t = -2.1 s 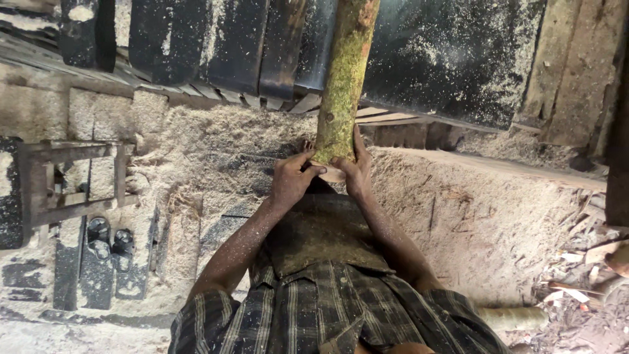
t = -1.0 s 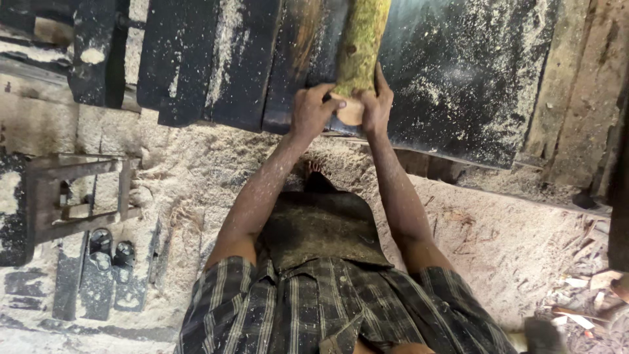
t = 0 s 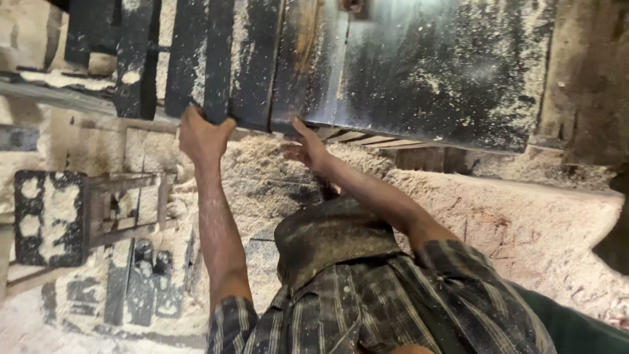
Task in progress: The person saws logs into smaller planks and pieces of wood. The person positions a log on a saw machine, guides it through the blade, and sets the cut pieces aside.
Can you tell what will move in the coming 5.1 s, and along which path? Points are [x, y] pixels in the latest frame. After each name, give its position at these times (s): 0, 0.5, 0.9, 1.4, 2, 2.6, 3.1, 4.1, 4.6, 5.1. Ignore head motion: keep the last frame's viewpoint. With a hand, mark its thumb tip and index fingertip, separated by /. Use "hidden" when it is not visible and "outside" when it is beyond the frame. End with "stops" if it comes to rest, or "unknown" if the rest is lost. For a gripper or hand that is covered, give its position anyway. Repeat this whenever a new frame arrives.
yellowish mossy log: [394, 9] [433, 16] [418, 25] [375, 88] [336, 82] [340, 9] outside hidden hidden hidden
long green mossy log: hidden [536, 60] [536, 60] [536, 60] [536, 60] [536, 60] [536, 60] [483, 51] [428, 83] [379, 65]
thin black board: [214, 59] [289, 114] [282, 51] [289, 51] hidden hidden hidden hidden hidden hidden
left hand: [229, 123]/[205, 117] [279, 232]/[277, 222] [234, 120]/[240, 111] [349, 171]/[338, 151] [319, 182]/[313, 170] [320, 90]/[311, 75] outside [329, 30]/[320, 11] [380, 149]/[384, 125] [373, 115]/[363, 102]
right hand: [295, 121]/[291, 124] [348, 138]/[347, 131] [409, 34]/[448, 0] [351, 132]/[390, 88] [316, 159]/[347, 116] [342, 43]/[353, 29] [357, 20]/[368, 12] [442, 83]/[494, 76] [424, 128]/[400, 126] [369, 104]/[387, 86]

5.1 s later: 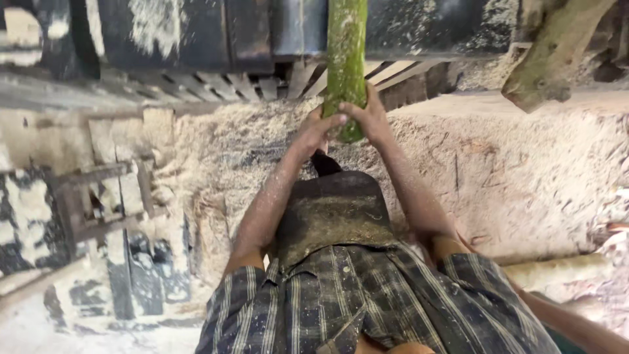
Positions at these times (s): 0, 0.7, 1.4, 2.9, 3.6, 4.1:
long green mossy log: [346, 64] [331, 154] [331, 149] outside outside outside
left hand: [347, 121]/[336, 102] [348, 276]/[335, 227] [349, 260]/[333, 217] [336, 67]/[322, 59] [257, 28]/[220, 11] [229, 36]/[204, 24]
right hand: [340, 110]/[359, 82] [333, 260]/[361, 203] [334, 242]/[359, 190] [338, 24]/[349, 7] outside outside

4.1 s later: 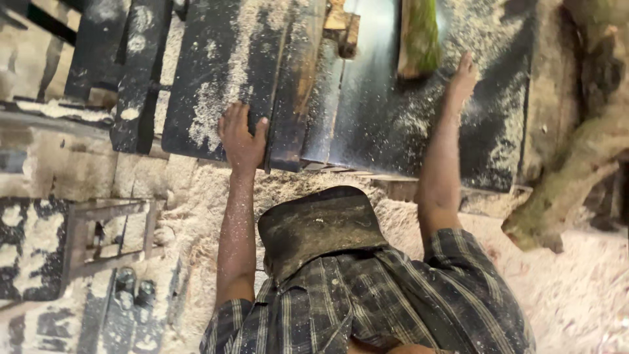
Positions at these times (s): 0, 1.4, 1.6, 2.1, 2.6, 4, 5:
long green mossy log: [420, 37] [352, 213] [352, 203] [342, 144] [338, 85] hidden hidden
crooked pale log: [572, 167] [572, 167] [572, 167] [572, 167] [572, 167] [439, 173] [399, 159]
left hand: [265, 119]/[246, 105] outside/[315, 293] [325, 350]/[313, 280] [317, 258]/[308, 214] [317, 145]/[312, 130] [374, 230]/[373, 179] [378, 234]/[391, 236]
right hand: [472, 48]/[469, 51] [322, 315]/[358, 263] [321, 301]/[356, 251] [330, 259]/[342, 197] [324, 151]/[351, 103] [369, 214]/[396, 201] [390, 242]/[405, 223]

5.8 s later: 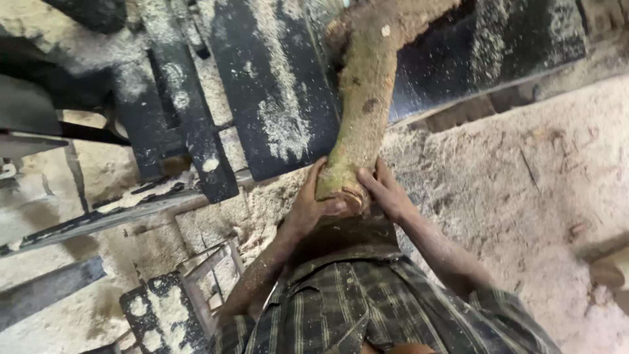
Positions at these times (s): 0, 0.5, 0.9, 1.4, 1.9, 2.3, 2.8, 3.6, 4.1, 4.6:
crooked pale log: [366, 103] [340, 71] [348, 61] [350, 50] [342, 33] [325, 11] [368, 112] [365, 103] [367, 100] [367, 119]
dark board with orange-brown stain: [329, 59] [329, 59] [329, 59] [329, 59] [329, 59] [329, 59] [329, 59] [329, 59] [278, 125] [226, 169]
left hand: [337, 190]/[323, 158] [299, 136]/[287, 118] [321, 128]/[307, 92] [319, 119]/[313, 84] [310, 98]/[308, 69] [313, 67]/[310, 45] [377, 175]/[358, 141] [290, 205]/[287, 202] [307, 140]/[265, 117] [254, 186]/[208, 160]
right hand: [360, 170]/[370, 156] [329, 134]/[344, 123] [315, 107]/[362, 92] [317, 97]/[361, 81] [308, 80]/[359, 63] [304, 50]/[340, 25] [372, 150]/[393, 118] [376, 155]/[396, 117] [387, 151]/[403, 132] [403, 160]/[370, 164]

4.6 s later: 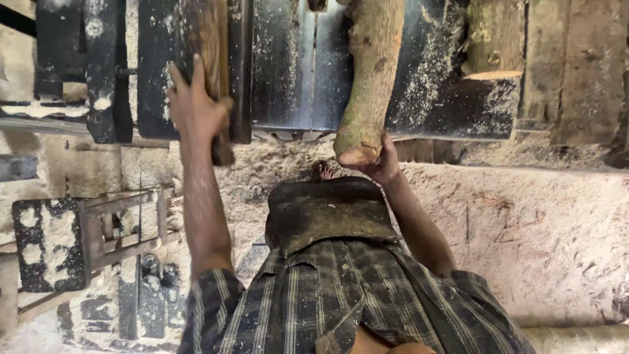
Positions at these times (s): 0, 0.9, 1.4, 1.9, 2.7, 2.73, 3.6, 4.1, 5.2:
crooked pale log: [371, 77] [363, 117] [352, 48] [347, 16] outside outside hidden hidden [511, 13]
short knobby brown log: [494, 37] [494, 37] [494, 37] [494, 37] [494, 37] [494, 37] outside [389, 54] outside
dark board with orange-brown stain: [211, 74] [239, 26] stops
left hand: [234, 106]/[192, 58] [343, 165]/[364, 164] [355, 111]/[338, 97] [348, 79]/[336, 69] outside outside [385, 135]/[386, 104] [366, 125]/[349, 127] [350, 65]/[333, 65]
right hand: [388, 131]/[354, 128] [364, 213]/[385, 166] [366, 136]/[373, 90] [362, 87]/[366, 62] [367, 0]/outside outside [475, 37]/outside [368, 140]/[407, 105] [359, 72]/[363, 61]

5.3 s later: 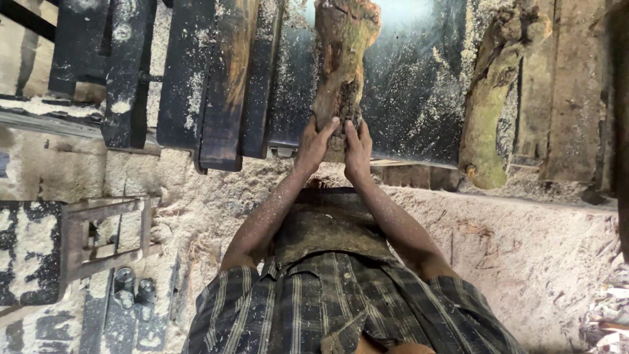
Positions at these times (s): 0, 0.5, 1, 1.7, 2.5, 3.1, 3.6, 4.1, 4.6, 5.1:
crooked pale log: [488, 103] [488, 103] [488, 103] [488, 103] [426, 116] [344, 100] [342, 78] [341, 60] [341, 47] [343, 29]
short knobby brown log: [341, 71] [344, 60] [343, 41] [346, 17] hidden hidden hidden hidden hidden hidden
left hand: [336, 122]/[327, 115] [338, 101]/[329, 100] [324, 57]/[329, 62] [325, 40]/[305, 24] [373, 210]/[361, 165] [336, 182]/[325, 155] [337, 152]/[324, 128] [335, 116]/[326, 98] [337, 93]/[324, 73] [324, 70]/[314, 58]
right hand: [349, 125]/[347, 119] [353, 107]/[350, 97] [366, 54]/[359, 53] [368, 20]/[367, 18] [383, 166]/[419, 146] [328, 164]/[351, 138] [339, 123]/[346, 120] [351, 93]/[354, 98] [361, 68]/[360, 72] [361, 48]/[359, 54]

